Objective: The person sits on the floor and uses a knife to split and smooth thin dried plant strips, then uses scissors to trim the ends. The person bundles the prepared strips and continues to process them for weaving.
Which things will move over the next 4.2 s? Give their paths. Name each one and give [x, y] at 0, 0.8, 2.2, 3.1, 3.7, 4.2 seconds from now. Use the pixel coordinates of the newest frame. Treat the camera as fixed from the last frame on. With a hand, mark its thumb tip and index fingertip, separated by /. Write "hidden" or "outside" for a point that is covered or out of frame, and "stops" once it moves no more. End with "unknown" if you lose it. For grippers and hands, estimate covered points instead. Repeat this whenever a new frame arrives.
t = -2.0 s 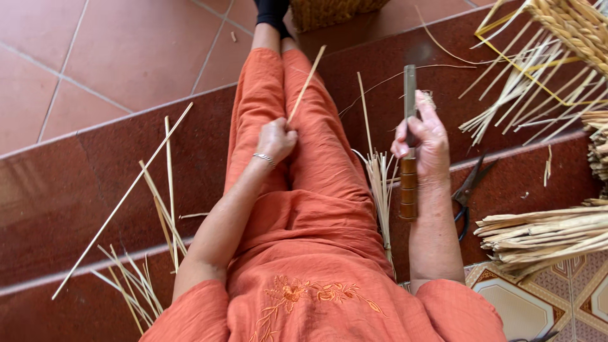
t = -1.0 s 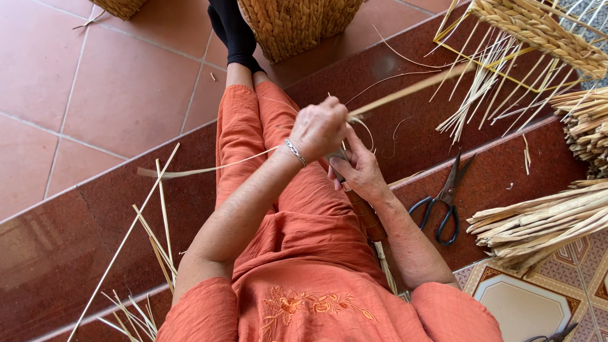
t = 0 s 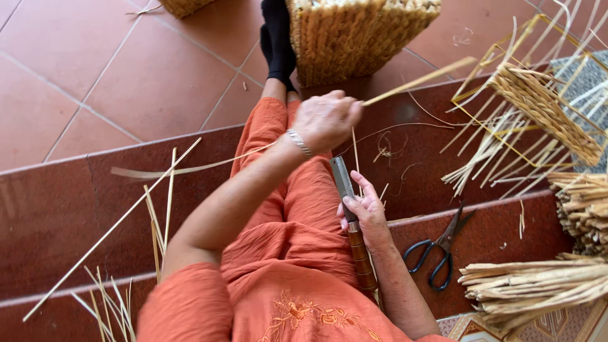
wooden-handled knife: [353, 224] [318, 188] [309, 200] [430, 223] [385, 176] [397, 162]
flat split plant strip: [318, 122] outside outside hidden hidden hidden
long straight plant stick: [113, 229] [113, 229] [104, 215] [211, 168] [174, 230] [179, 242]
tied bundle of thin strips: [376, 280] [376, 280] [376, 280] [376, 280] [376, 280] [382, 242]
narrow straight plant strip: [355, 157] [355, 157] [355, 157] [355, 157] [355, 157] [382, 146]
left hand: [359, 107]/[350, 112] [120, 316]/[120, 314] [137, 196]/[125, 183] [197, 205]/[198, 204] [190, 279]/[183, 277] [195, 294]/[185, 296]
right hand: [346, 198]/[353, 173] [300, 167]/[294, 143] [292, 176]/[287, 150] [423, 196]/[440, 170] [373, 186]/[392, 161] [388, 177]/[397, 153]

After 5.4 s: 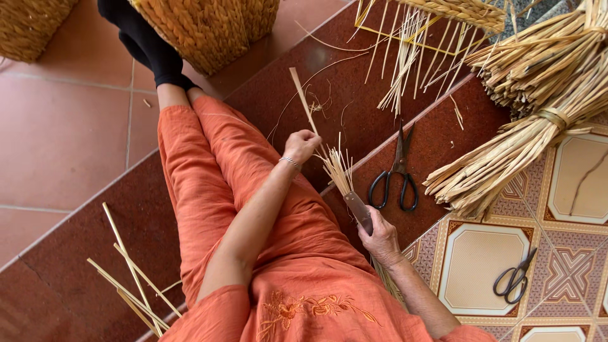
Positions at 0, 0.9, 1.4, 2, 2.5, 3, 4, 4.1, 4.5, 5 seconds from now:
wooden-handled knife: [362, 217] [319, 167] [332, 148] [311, 130] [298, 115] [299, 118] [279, 87] [277, 88] [268, 86] [362, 84]
tied bundle of thin strips: [359, 214] [328, 195] [294, 166] [231, 167] [200, 172] [230, 176] [204, 141] [199, 144] [196, 150] [343, 151]
narrow straight plant strip: [308, 109] [172, 61] [110, 46] [117, 63] [144, 79] hidden hidden hidden hidden hidden
left hand: [327, 131]/[324, 133] [222, 125]/[220, 114] [203, 94]/[207, 88] [187, 86]/[192, 85] [187, 86]/[196, 85] [232, 97]/[232, 104] [241, 101]/[244, 105] [218, 90]/[222, 92] [186, 75]/[190, 82] [227, 122]/[230, 113]
right hand: [357, 220]/[364, 200] [311, 193]/[308, 171] [318, 162]/[311, 137] [289, 135]/[283, 108] [271, 119]/[267, 92] [259, 107]/[259, 85] [256, 104]/[256, 78] [256, 108]/[256, 81] [251, 112]/[250, 85] [351, 116]/[355, 93]

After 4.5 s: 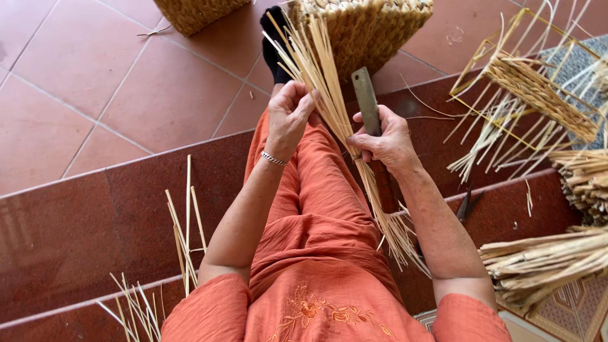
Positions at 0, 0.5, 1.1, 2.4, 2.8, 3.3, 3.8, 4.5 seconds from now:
wooden-handled knife: [371, 123] [451, 151] [540, 236] [385, 248] [387, 248] [390, 158] [372, 164] [339, 135]
tied bundle of thin strips: [351, 144] [439, 187] [522, 269] [419, 190] stops
thin curved plant strand: [427, 118] [427, 118] [427, 118] [395, 132] [386, 129] [325, 127] [333, 121] [312, 125]
left hand: [314, 92]/[313, 99] [323, 139]/[328, 133] [275, 166]/[279, 164] [359, 151]/[358, 153] [373, 145]/[375, 142] [313, 173]/[316, 169] [321, 179]/[323, 179] [252, 178]/[254, 175]
right hand: [349, 138]/[356, 118] [431, 175]/[440, 156] [518, 266]/[536, 252] [385, 240]/[379, 236] [384, 231]/[377, 227] [379, 135]/[384, 131] [372, 142]/[359, 127] [339, 116]/[317, 113]

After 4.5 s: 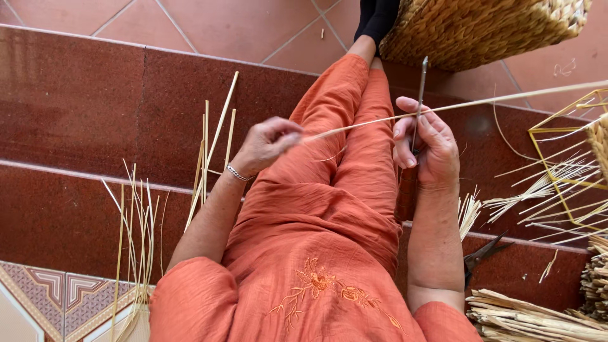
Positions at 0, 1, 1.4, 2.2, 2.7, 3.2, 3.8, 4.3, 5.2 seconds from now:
wooden-handled knife: [415, 138] [378, 193] [373, 162] [394, 147] [325, 162] [332, 173] [405, 252] hidden hidden
thin curved plant strand: [399, 117] [304, 29] [329, 104] [327, 124] [161, 99] [204, 124] [241, 160] [293, 175] [269, 79]
left hand: [297, 136]/[300, 134] [306, 29]/[316, 22] [331, 104]/[335, 104] [330, 123]/[328, 125] [123, 12]/[148, 25] [170, 27]/[177, 25] [173, 58]/[177, 96] [244, 70]/[253, 83] [144, 208]/[124, 203]
right hand: [428, 118]/[404, 102] [380, 172]/[361, 136] [380, 137]/[373, 91] [399, 108]/[405, 83] [325, 171]/[331, 129] [336, 200]/[349, 156] [387, 269]/[421, 257] [395, 242]/[396, 228] [273, 103]/[261, 100]

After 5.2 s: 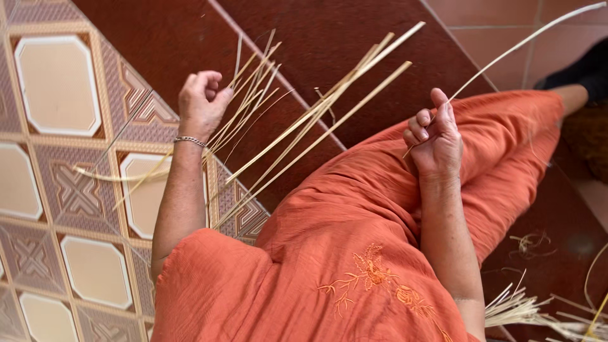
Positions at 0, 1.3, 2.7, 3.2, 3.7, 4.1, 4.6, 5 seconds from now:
thin curved plant strand: [485, 68] [528, 51] outside outside outside outside outside outside
loose bunch of thin strips: [226, 119] [248, 73] outside hidden outside outside outside outside
left hand: [234, 89]/[220, 70] [311, 67]/[302, 59] [551, 152]/[552, 142] outside [586, 137]/outside [558, 137]/[589, 131] [525, 178]/[547, 179] [514, 194]/[538, 195]
right hand: [447, 90]/[435, 77] [470, 94]/[460, 85] [504, 176]/[501, 171] [589, 236]/[549, 188] [576, 233]/[546, 182] outside/[594, 192] outside outside

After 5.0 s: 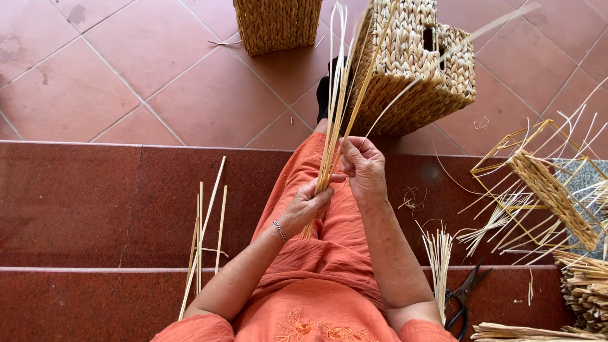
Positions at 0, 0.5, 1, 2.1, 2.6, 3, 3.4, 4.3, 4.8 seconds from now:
thin curved plant strand: [413, 84] [416, 111] [365, 125] [441, 120] [407, 81] [438, 80] [442, 119] [442, 134] hidden
loose bunch of thin strips: [330, 152] [322, 160] [322, 159] [320, 149] [343, 151] [344, 151] [331, 147] [322, 160] [317, 159]
left hand: [330, 190]/[342, 179] [327, 184]/[331, 183] [330, 173]/[332, 175] [328, 169]/[327, 168] [337, 181]/[336, 173] [338, 182]/[335, 173] [330, 175]/[336, 175] [328, 177]/[334, 181] [333, 176]/[335, 176]
right hand: [348, 141]/[345, 141] [360, 147]/[357, 152] [339, 171]/[335, 170] [388, 148]/[376, 148] [357, 137]/[359, 126] [367, 139]/[372, 140] [364, 154]/[354, 152] [398, 156]/[385, 156] [350, 172]/[343, 164]

